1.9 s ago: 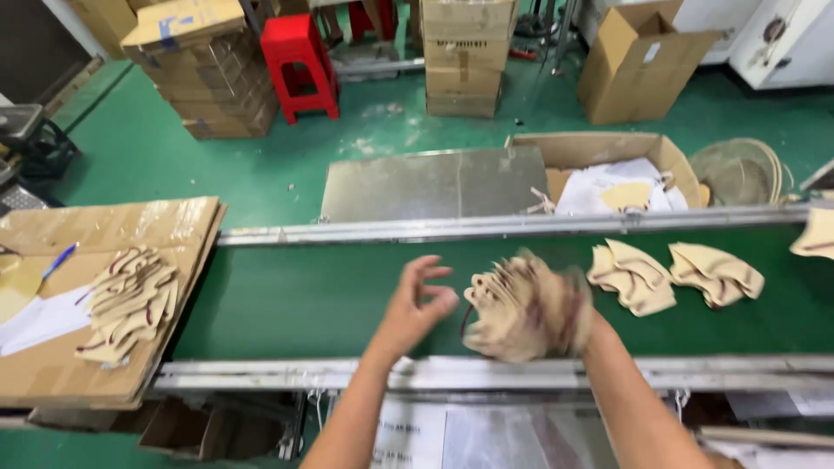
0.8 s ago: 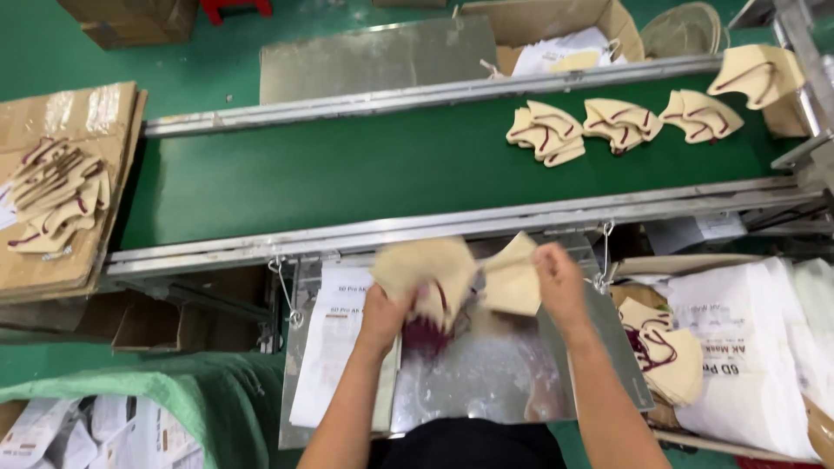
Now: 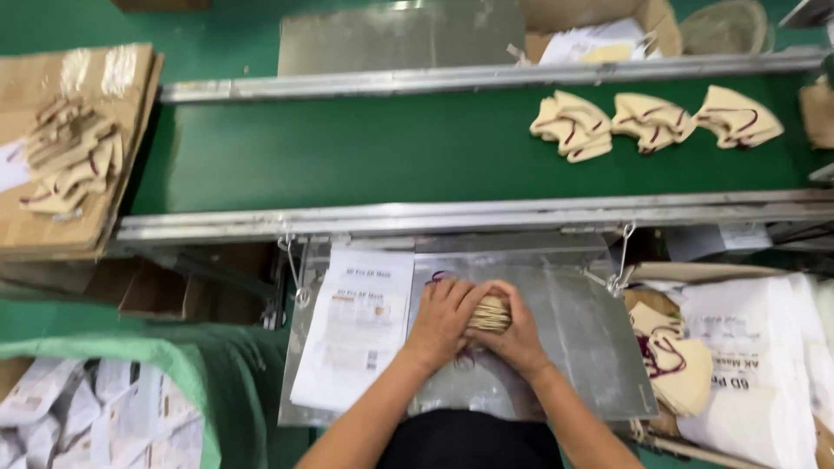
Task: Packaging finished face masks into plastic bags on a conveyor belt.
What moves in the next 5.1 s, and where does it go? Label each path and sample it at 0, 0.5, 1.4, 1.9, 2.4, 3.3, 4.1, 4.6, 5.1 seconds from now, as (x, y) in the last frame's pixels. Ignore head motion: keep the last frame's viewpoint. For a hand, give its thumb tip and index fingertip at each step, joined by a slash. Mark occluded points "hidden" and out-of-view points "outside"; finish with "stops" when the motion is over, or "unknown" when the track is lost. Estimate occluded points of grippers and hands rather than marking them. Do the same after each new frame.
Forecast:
stack of beige masks: (485, 311) (490, 299) (493, 260) (495, 289) (457, 276) (465, 276) (479, 311) hidden hidden
white printed plastic mask bag: (354, 328) (360, 333) (457, 321) (417, 346) (408, 338) (443, 346) (458, 348) (462, 335) (439, 331)
left hand: (466, 337)/(480, 283) (370, 293)/(366, 282) (448, 321)/(445, 305) (454, 334)/(465, 320) (457, 325)/(459, 318) (457, 316)/(441, 281) (467, 328)/(455, 305) (462, 302)/(458, 294) (436, 299)/(431, 297)
right hand: (463, 332)/(484, 281) (494, 304)/(489, 280) (488, 284)/(493, 256) (502, 286)/(487, 258) (461, 286)/(459, 265) (481, 316)/(462, 289) (486, 339)/(472, 323) (476, 326)/(467, 316) (440, 313)/(439, 299)

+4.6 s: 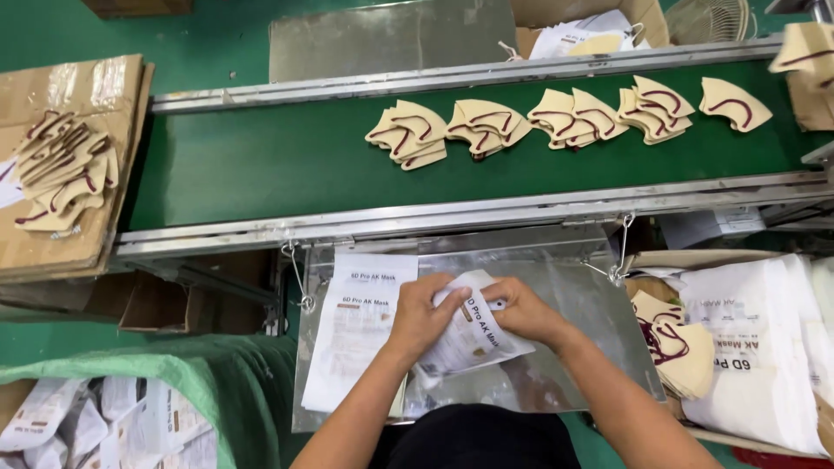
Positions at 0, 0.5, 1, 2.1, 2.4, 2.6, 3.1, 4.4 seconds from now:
white printed plastic mask bag: (469, 332) (444, 329) (460, 300) (528, 286) stops
stack of beige masks: (407, 134) (407, 134) (407, 134) (340, 141) (359, 145) (368, 160) (435, 148) (453, 319)
left hand: (468, 300)/(463, 291) (442, 298)/(437, 296) (440, 262)/(437, 259) (318, 124)/(284, 124) (354, 157)/(328, 158) (358, 155)/(346, 164) (447, 184)/(423, 119) (454, 339)/(445, 285)
right hand: (483, 322)/(473, 313) (447, 312)/(445, 298) (520, 331)/(517, 332) (479, 137)/(490, 113) (405, 165)/(411, 127) (419, 146)/(424, 117) (430, 176)/(449, 100) (452, 335)/(456, 285)

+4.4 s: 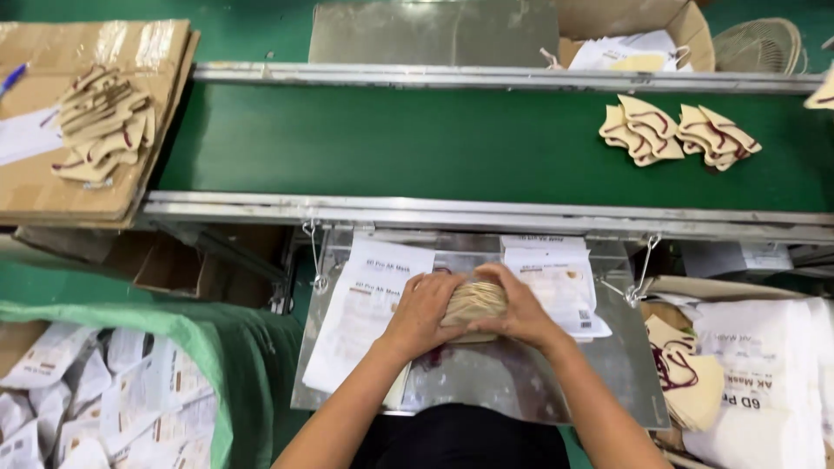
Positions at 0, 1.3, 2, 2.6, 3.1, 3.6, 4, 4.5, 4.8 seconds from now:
stack of beige masks: (473, 307) (481, 291) (500, 262) (497, 285) (477, 262) (470, 295) hidden hidden hidden
white printed plastic mask bag: (362, 323) (415, 339) (462, 314) (430, 349) (434, 328) (451, 348) (480, 347) (453, 316) (444, 334)
left hand: (468, 329)/(465, 275) (416, 315)/(424, 300) (476, 325)/(471, 310) (462, 329)/(469, 317) (480, 317)/(482, 310) (463, 323)/(448, 293) (493, 326)/(482, 297) (444, 301)/(442, 299) (437, 302)/(433, 301)
right hand: (467, 325)/(477, 276) (465, 304)/(472, 270) (489, 290)/(489, 257) (499, 284)/(488, 260) (483, 281)/(475, 241) (494, 324)/(476, 301) (508, 331)/(498, 325) (465, 309)/(469, 280) (452, 318)/(460, 307)

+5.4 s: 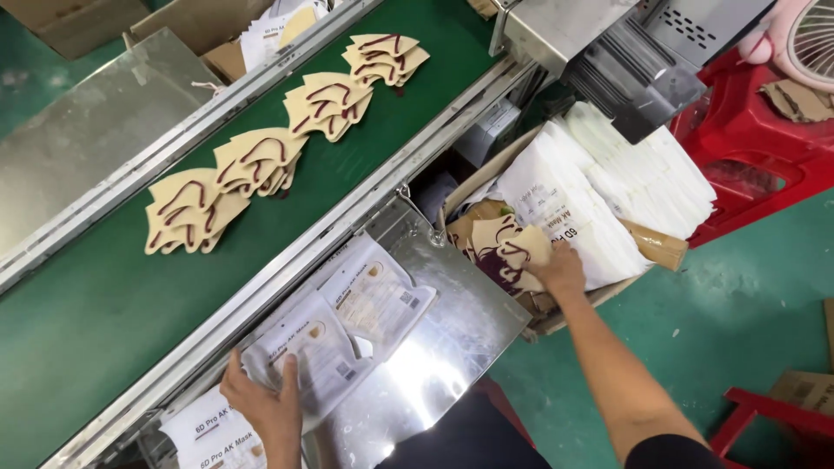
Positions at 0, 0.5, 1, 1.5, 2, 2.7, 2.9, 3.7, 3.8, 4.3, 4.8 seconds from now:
white printed plastic mask bag: (306, 358) (309, 360) (348, 346) stops
stack of beige masks: (516, 255) (520, 251) (399, 301) (294, 357) (317, 343) (299, 373) (169, 351) (147, 275) (144, 281) (200, 251) (180, 262)
left hand: (291, 358)/(232, 352) (287, 380)/(234, 372) (374, 290)/(367, 267) (294, 325)/(308, 308) (297, 333)/(303, 320) (270, 373)/(275, 357) (149, 359)/(158, 346) (155, 273)/(118, 290) (152, 277)/(111, 295) (201, 259)/(189, 247) (177, 260)/(196, 249)
right hand: (525, 260)/(556, 244) (522, 265)/(542, 251) (409, 276)/(402, 242) (315, 381)/(273, 296) (366, 313)/(343, 289) (551, 262)/(566, 241) (522, 212)/(530, 198) (202, 251)/(193, 221) (202, 232)/(188, 210) (257, 196)/(252, 181) (225, 276)/(206, 258)

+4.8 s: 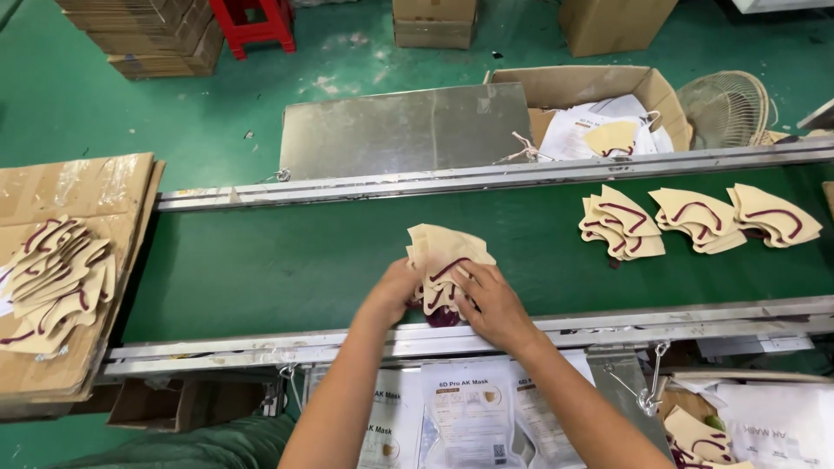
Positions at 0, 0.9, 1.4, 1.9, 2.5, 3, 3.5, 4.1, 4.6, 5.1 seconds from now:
stack of beige masks: (447, 270) (446, 267) (411, 279) (434, 255) (430, 277) (434, 303) (493, 370) (480, 399) (481, 437) (451, 413)
white printed plastic mask bag: (388, 427) (388, 427) (388, 427) (388, 427) (388, 427) (388, 427) outside (429, 452) outside outside
left hand: (432, 259)/(441, 257) (445, 300)/(428, 234) (406, 300)/(398, 242) (348, 263)/(321, 240) (434, 305)/(419, 237) (396, 324)/(379, 290) (377, 439)/(380, 428) outside/(431, 463) outside outside
right hand: (458, 299)/(455, 275) (442, 290)/(448, 216) (389, 305)/(403, 247) (427, 241)/(427, 233) (424, 293)/(427, 244) (446, 306)/(447, 272) (494, 367)/(497, 323) (471, 419)/(468, 377) (483, 427)/(462, 383) (471, 455)/(439, 403)

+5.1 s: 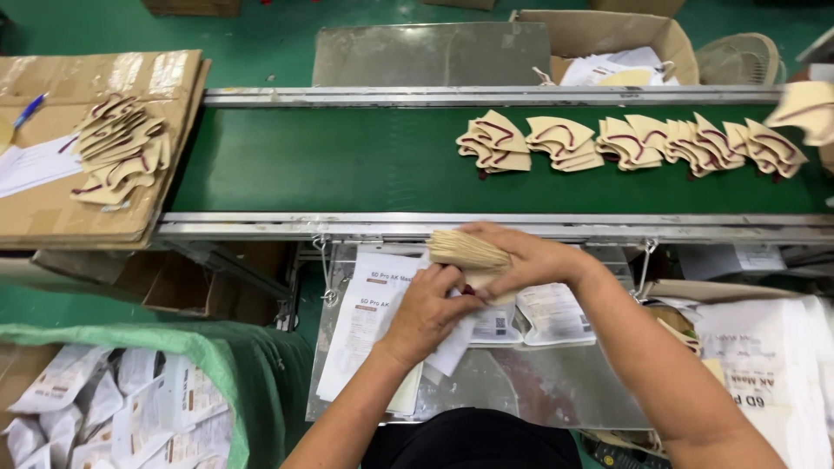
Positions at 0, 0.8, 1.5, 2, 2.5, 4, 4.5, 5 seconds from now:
stack of beige masks: (467, 258) (486, 294) hidden hidden hidden hidden hidden hidden
white printed plastic mask bag: (440, 326) (477, 341) (483, 322) (486, 312) (535, 264) (452, 241) stops
stack of beige masks: (494, 143) (494, 143) (494, 143) (494, 143) (494, 143) (415, 145) (424, 140) (444, 131)
left hand: (470, 315)/(475, 305) (487, 319)/(458, 287) (464, 298)/(462, 296) (458, 283)/(454, 286) (511, 265)/(497, 244) (416, 161)/(392, 136) (430, 191)/(415, 137) (442, 178)/(433, 129)
right hand: (481, 290)/(457, 251) (502, 325)/(488, 309) (491, 303)/(483, 293) (487, 323)/(483, 315) (618, 167)/(643, 140) (431, 204)/(439, 139) (419, 186)/(416, 119) (431, 164)/(440, 118)

